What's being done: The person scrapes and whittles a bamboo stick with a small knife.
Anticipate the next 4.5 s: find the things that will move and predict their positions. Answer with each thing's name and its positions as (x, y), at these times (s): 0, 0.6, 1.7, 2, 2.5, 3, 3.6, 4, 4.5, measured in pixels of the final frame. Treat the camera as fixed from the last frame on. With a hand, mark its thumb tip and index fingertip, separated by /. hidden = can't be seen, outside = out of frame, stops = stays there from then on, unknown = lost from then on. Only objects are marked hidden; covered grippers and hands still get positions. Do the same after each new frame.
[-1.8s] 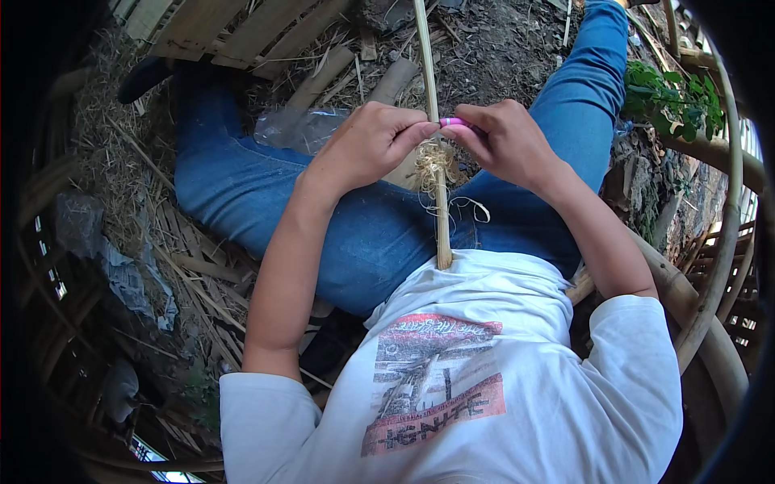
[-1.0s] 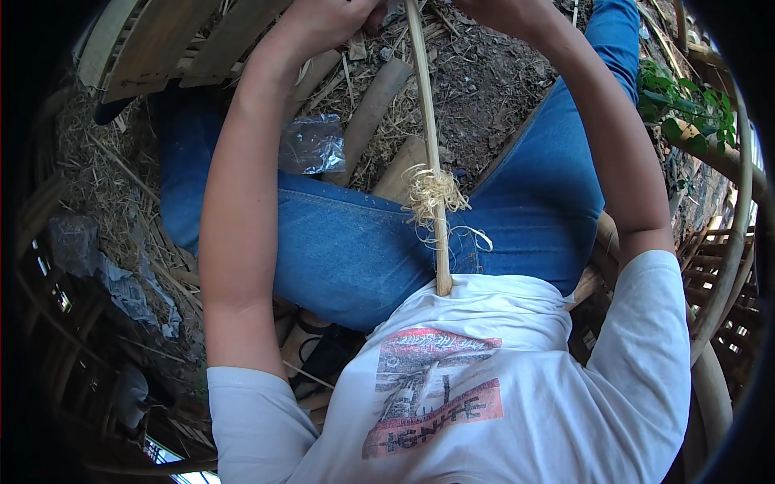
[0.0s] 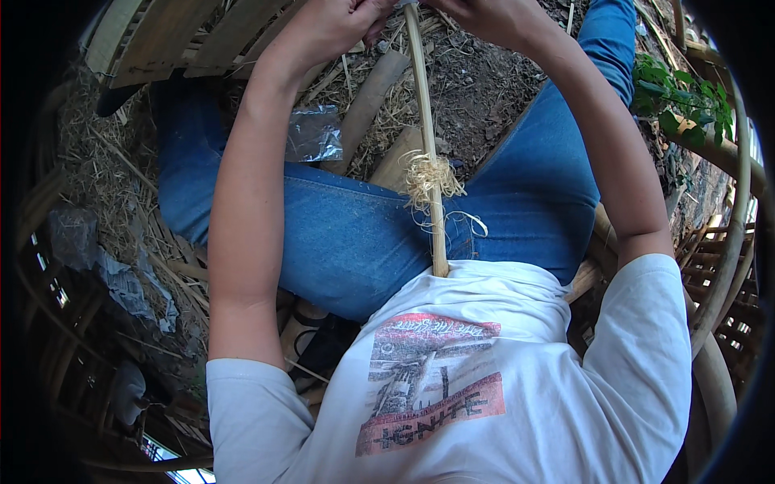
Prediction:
small knife with pink handle: (409, 2) (419, 28) (435, 120) (424, 61) hidden hidden hidden (415, 13) (423, 66)
left hand: outside/(401, 19) (408, 35)/(413, 46) (421, 120)/(409, 126) (408, 61)/(388, 63) outside outside outside/(390, 6) (397, 18)/(393, 36) (413, 73)/(398, 92)
right hand: outside (423, 31)/(432, 36) (436, 124)/(449, 124) (427, 65)/(437, 66) outside outside outside (420, 19)/(440, 25) (424, 74)/(432, 67)

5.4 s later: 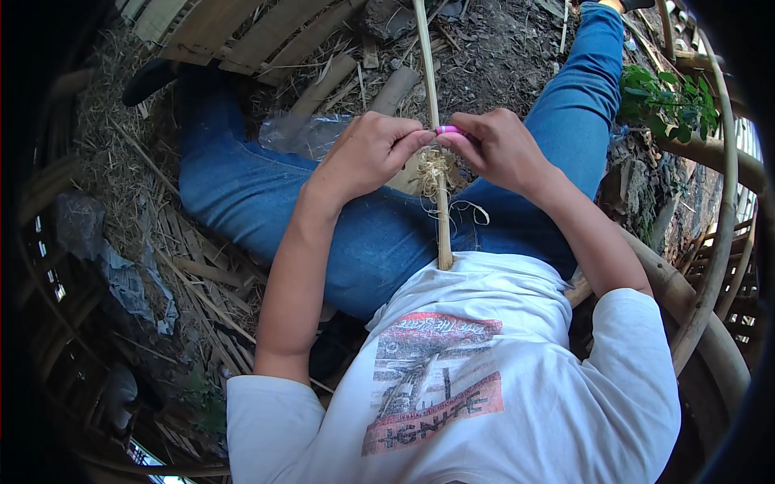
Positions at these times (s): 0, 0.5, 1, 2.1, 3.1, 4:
small knife with pink handle: (438, 131) (421, 10) (422, 4) (434, 27) (442, 84) (443, 83)
thin bamboo stick with shavings: (437, 148) (433, 112) (441, 124) (449, 129) (446, 135) (441, 125)
left hand: (427, 133)/(417, 141) (414, 16)/(410, 28) outside/(414, 26) (425, 31)/(418, 55) (431, 89)/(433, 96) (431, 84)/(415, 89)
right hand: (440, 138)/(450, 136) (427, 8)/(443, 14) outside/(441, 1) (435, 26)/(464, 37) (446, 86)/(452, 84) (443, 83)/(453, 85)

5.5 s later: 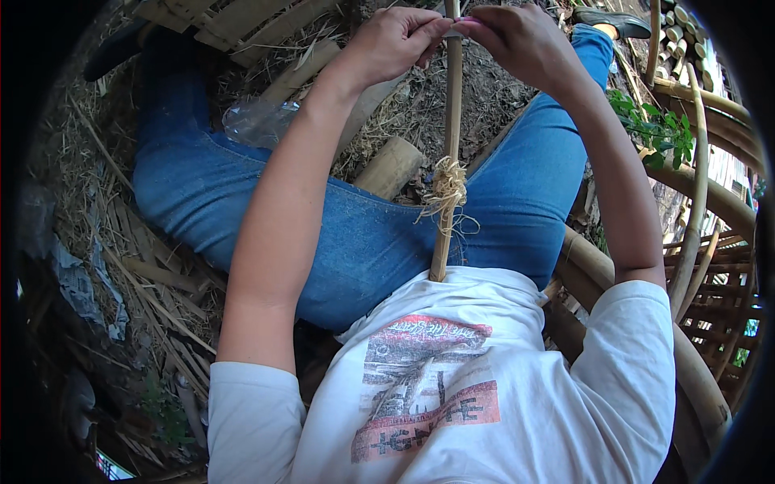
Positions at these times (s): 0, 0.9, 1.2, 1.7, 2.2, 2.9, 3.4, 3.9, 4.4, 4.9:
small knife with pink handle: (458, 24) (453, 56) (451, 93) (442, 121) (442, 83) (441, 46) (440, 20) (443, 37) (442, 97) (438, 141)
thin bamboo stick with shavings: (453, 133) (447, 138) (446, 139) (441, 141) (437, 129) (436, 134) (432, 139) (437, 136) (433, 141) (432, 157)
left hand: (453, 23)/(449, 41) (447, 58)/(443, 65) (441, 97)/(436, 99) (431, 123)/(418, 126) (430, 81)/(421, 85) outside/(420, 16) (437, 22)/(419, 38) (433, 42)/(421, 53) (430, 100)/(417, 103) (426, 145)/(419, 144)
right hand: (460, 24)/(482, 34) (456, 62)/(462, 56) (451, 100)/(461, 95) (447, 126)/(461, 126) (445, 86)/(460, 85) outside/(453, 2) (446, 24)/(460, 36) (448, 43)/(453, 36) (442, 104)/(449, 100) (441, 146)/(448, 145)

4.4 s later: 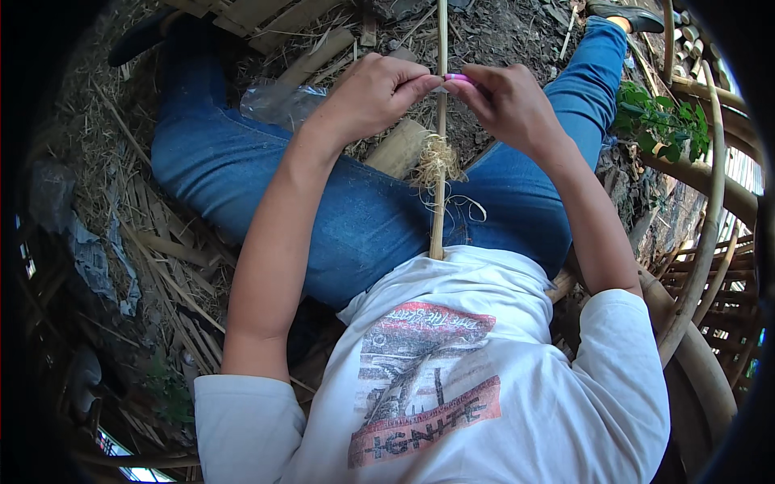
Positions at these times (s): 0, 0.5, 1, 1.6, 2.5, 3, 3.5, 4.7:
small knife with pink handle: (447, 77) (444, 120) (436, 117) (436, 7) outside outside (445, 21) (445, 107)
thin bamboo stick with shavings: (441, 121) (439, 135) (436, 101) (433, 96) (429, 113) (434, 112) (436, 111) (435, 124)
left hand: (435, 79)/(423, 85) (431, 123)/(425, 123) (343, 81)/(339, 73) (427, 1)/(408, 12) outside outside/(418, 19) (437, 20)/(433, 29) (436, 111)/(432, 111)
right hand: (447, 83)/(455, 81) (447, 124)/(455, 125) (450, 114)/(456, 126) (436, 9)/(443, 10) outside outside/(454, 7) (451, 23)/(459, 23) (447, 112)/(466, 114)

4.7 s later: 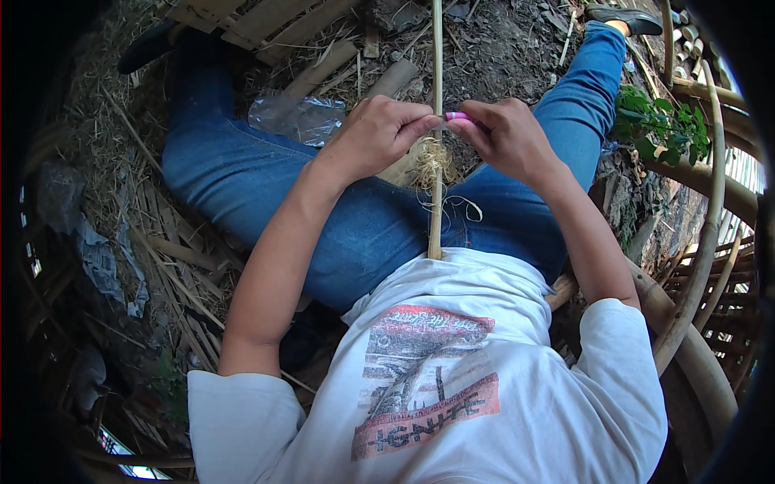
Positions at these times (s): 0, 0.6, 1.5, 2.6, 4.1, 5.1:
small knife with pink handle: (446, 117) (438, 62) (430, 13) (436, 92) (439, 8) (450, 66)
thin bamboo stick with shavings: (437, 133) (433, 117) stops
left hand: (436, 121)/(433, 121) (427, 67)/(424, 71) (417, 13)/(412, 25) (425, 94)/(417, 102) (430, 8)/(421, 27) (442, 64)/(434, 79)
right hand: (447, 122)/(466, 123) (444, 60)/(455, 60) (435, 14)/(443, 18) (438, 95)/(446, 95) (447, 8)/(462, 14) (453, 70)/(464, 68)

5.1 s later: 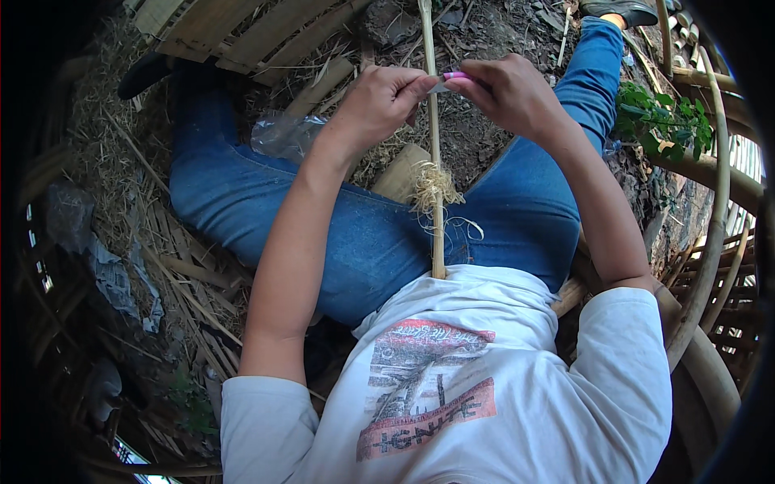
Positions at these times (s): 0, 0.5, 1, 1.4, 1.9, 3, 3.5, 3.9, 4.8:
small knife with pink handle: (444, 79) (437, 144) (444, 122) (424, 111) (411, 48) (430, 49) (435, 61) (438, 108) (423, 26)
thin bamboo stick with shavings: (435, 133) (428, 119) (413, 91) (416, 94) (424, 93) (426, 102) (428, 102) (429, 96) (419, 96)
left hand: (436, 78)/(430, 92) (430, 144)/(415, 153) (336, 142)/(364, 138) (411, 163)/(429, 178) (414, 153)/(435, 169) (421, 44)/(414, 62) (427, 61)/(420, 69) (427, 109)/(420, 112) (411, 22)/(404, 31)
right hand: (448, 83)/(459, 80) (443, 149)/(464, 143) (455, 122)/(469, 132) (437, 107)/(450, 112) (422, 47)/(430, 45) (434, 50)/(449, 54) (439, 65)/(452, 65) (438, 114)/(456, 114) (425, 30)/(435, 32)

